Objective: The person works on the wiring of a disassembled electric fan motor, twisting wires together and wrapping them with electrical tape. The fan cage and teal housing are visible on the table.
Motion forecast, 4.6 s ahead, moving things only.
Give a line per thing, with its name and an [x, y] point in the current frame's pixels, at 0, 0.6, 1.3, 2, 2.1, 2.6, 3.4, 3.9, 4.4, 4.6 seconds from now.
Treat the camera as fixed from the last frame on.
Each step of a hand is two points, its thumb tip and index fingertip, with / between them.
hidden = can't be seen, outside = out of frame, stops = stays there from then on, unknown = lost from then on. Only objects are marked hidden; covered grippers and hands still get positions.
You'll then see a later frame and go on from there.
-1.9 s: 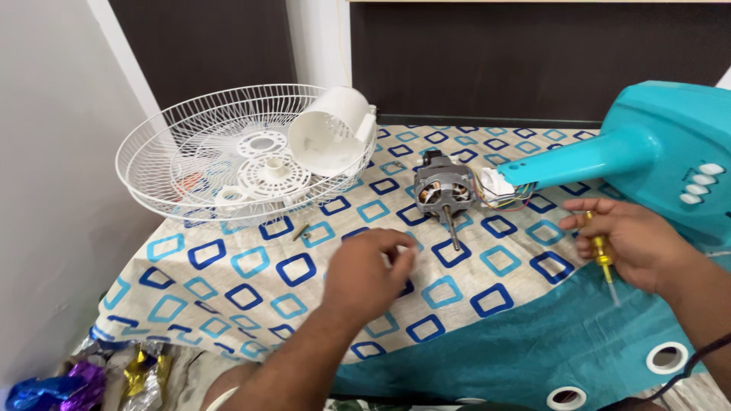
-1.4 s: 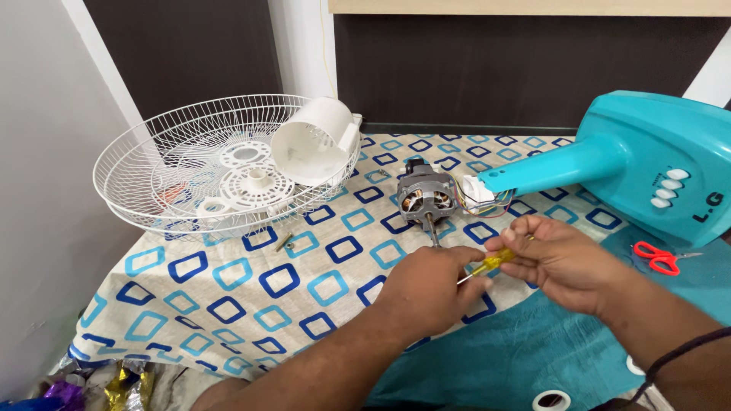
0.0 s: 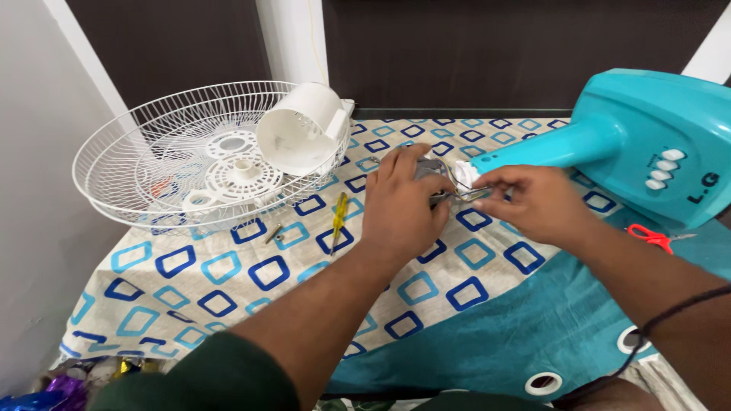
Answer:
bundle of colored motor wires: [466, 193] [465, 173] [475, 176] stops
left hand: [445, 208]/[451, 191] [469, 172]/[468, 170] [470, 159]/[466, 163] [471, 161]/[468, 170] [471, 162]/[468, 171] [468, 165]/[465, 171] [474, 162]/[467, 172] [468, 156]/[461, 167] [467, 148]/[465, 157] [464, 148]/[467, 154]
right hand: [478, 207]/[477, 187] [469, 179]/[481, 174] [482, 158]/[477, 166] [483, 158]/[476, 170] [483, 157]/[477, 170] [480, 159]/[476, 173] [480, 162]/[475, 173] [486, 162]/[483, 172] [478, 155]/[480, 166] [484, 139]/[475, 154]

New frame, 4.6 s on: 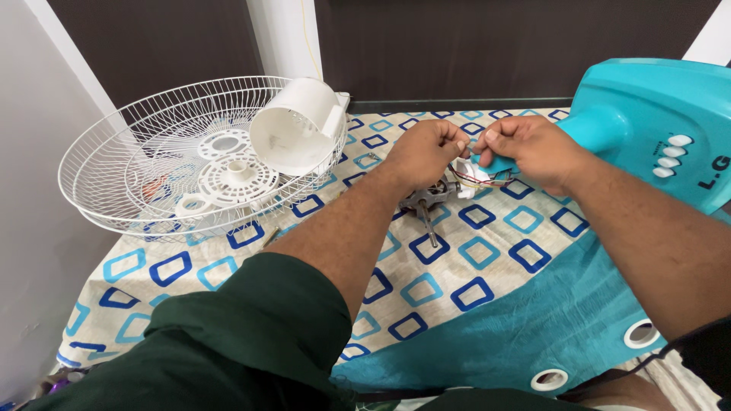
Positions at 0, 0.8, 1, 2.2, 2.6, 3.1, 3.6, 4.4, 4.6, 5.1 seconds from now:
left hand: [464, 144]/[467, 151] [463, 136]/[461, 148] [456, 125]/[455, 139] [469, 151]/[468, 153] [469, 147]/[467, 154] [465, 154]/[463, 162] stops
right hand: [485, 135]/[475, 151] [483, 152]/[477, 147] [475, 177]/[470, 166] [495, 134]/[484, 149] [482, 155]/[484, 150] [482, 150]/[477, 158] [487, 155]/[478, 162] [479, 157]/[478, 164] [479, 157]/[477, 164] [478, 157]/[473, 158]

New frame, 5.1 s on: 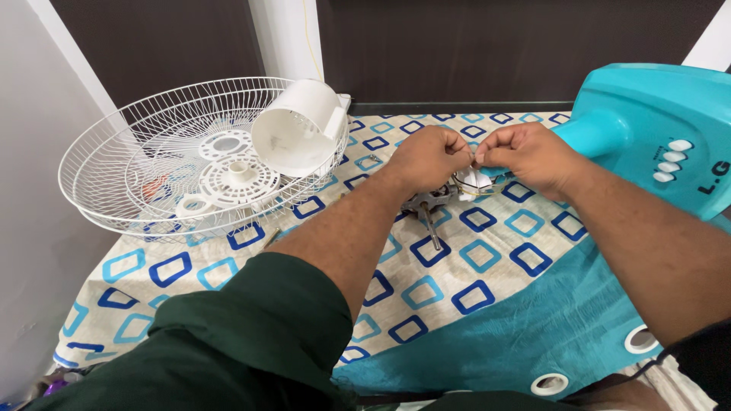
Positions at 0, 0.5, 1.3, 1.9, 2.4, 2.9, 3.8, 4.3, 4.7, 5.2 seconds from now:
right hand: [480, 159]/[475, 160] [479, 158]/[476, 166] [481, 158]/[481, 169] [482, 162]/[482, 168] [478, 159]/[477, 161] [478, 162]/[477, 168] [483, 167]/[483, 161] [482, 157]/[481, 158] [488, 150]/[482, 153] [494, 147]/[488, 153]

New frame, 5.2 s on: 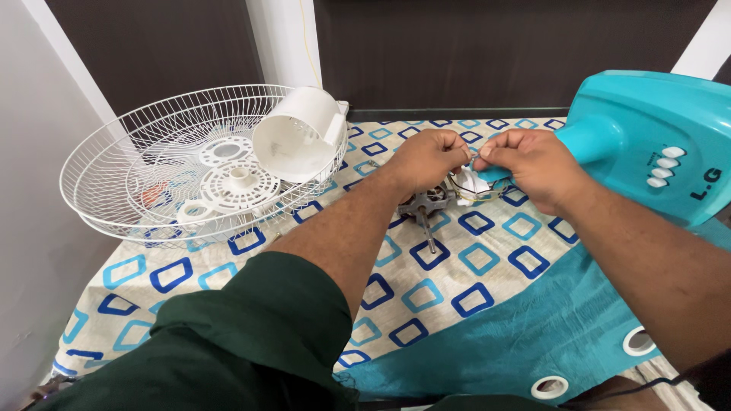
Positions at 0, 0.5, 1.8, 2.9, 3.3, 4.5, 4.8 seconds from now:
left hand: [464, 156]/[463, 167] [462, 159]/[457, 171] [464, 162]/[455, 175] [462, 147]/[460, 156] [477, 150]/[466, 162] [447, 164]/[444, 163] [440, 201]/[437, 196]
right hand: [489, 151]/[483, 156] [473, 160]/[468, 153] [470, 151]/[481, 176] [484, 163]/[481, 170] [490, 147]/[480, 150] [580, 186]/[575, 196] [609, 193]/[602, 206]

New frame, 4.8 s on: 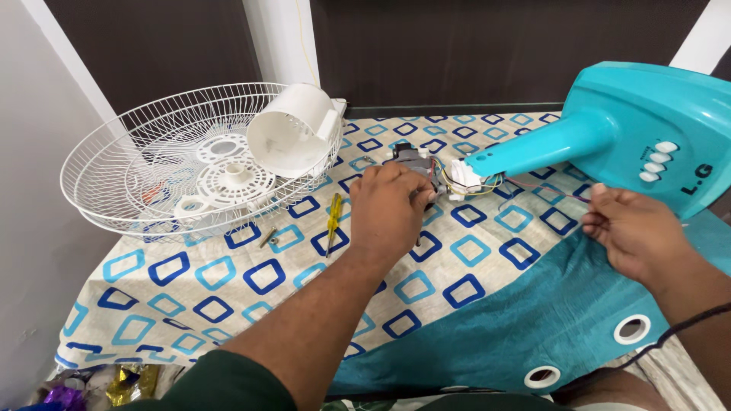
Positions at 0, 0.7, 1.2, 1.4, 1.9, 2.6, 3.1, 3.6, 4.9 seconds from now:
left hand: [432, 197]/[429, 192] [488, 226]/[483, 211] [452, 192]/[468, 201] [452, 190]/[469, 205] [459, 198]/[471, 208] [453, 198]/[465, 211] [474, 208]/[467, 199] [483, 218]/[460, 199] [459, 194]/[470, 206]
right hand: [600, 188]/[593, 200] [632, 184]/[624, 188] [486, 194]/[472, 211] [480, 191]/[473, 204] [479, 201]/[476, 214] [485, 210]/[473, 221] [493, 213]/[494, 216] [508, 201]/[506, 190] [480, 197]/[480, 206]

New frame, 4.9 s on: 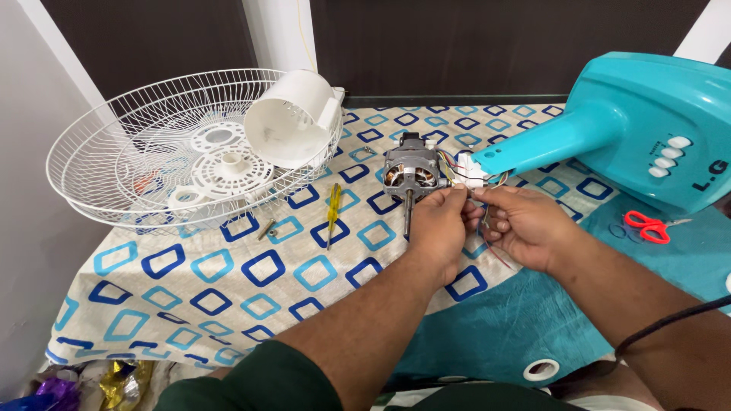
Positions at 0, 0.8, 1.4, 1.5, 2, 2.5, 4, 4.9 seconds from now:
left hand: [461, 187]/[472, 200] [463, 189]/[472, 201] [466, 192]/[475, 202] [468, 192]/[476, 202] [483, 198]/[487, 202] [470, 193]/[481, 207] [478, 204]/[478, 195] [469, 195]/[474, 180]
right hand: [482, 190]/[482, 200] [478, 197]/[479, 205] [496, 198]/[497, 207] [495, 197]/[493, 205] [494, 202]/[485, 201] [492, 199]/[482, 204] [478, 189]/[475, 189] [496, 170]/[494, 176]

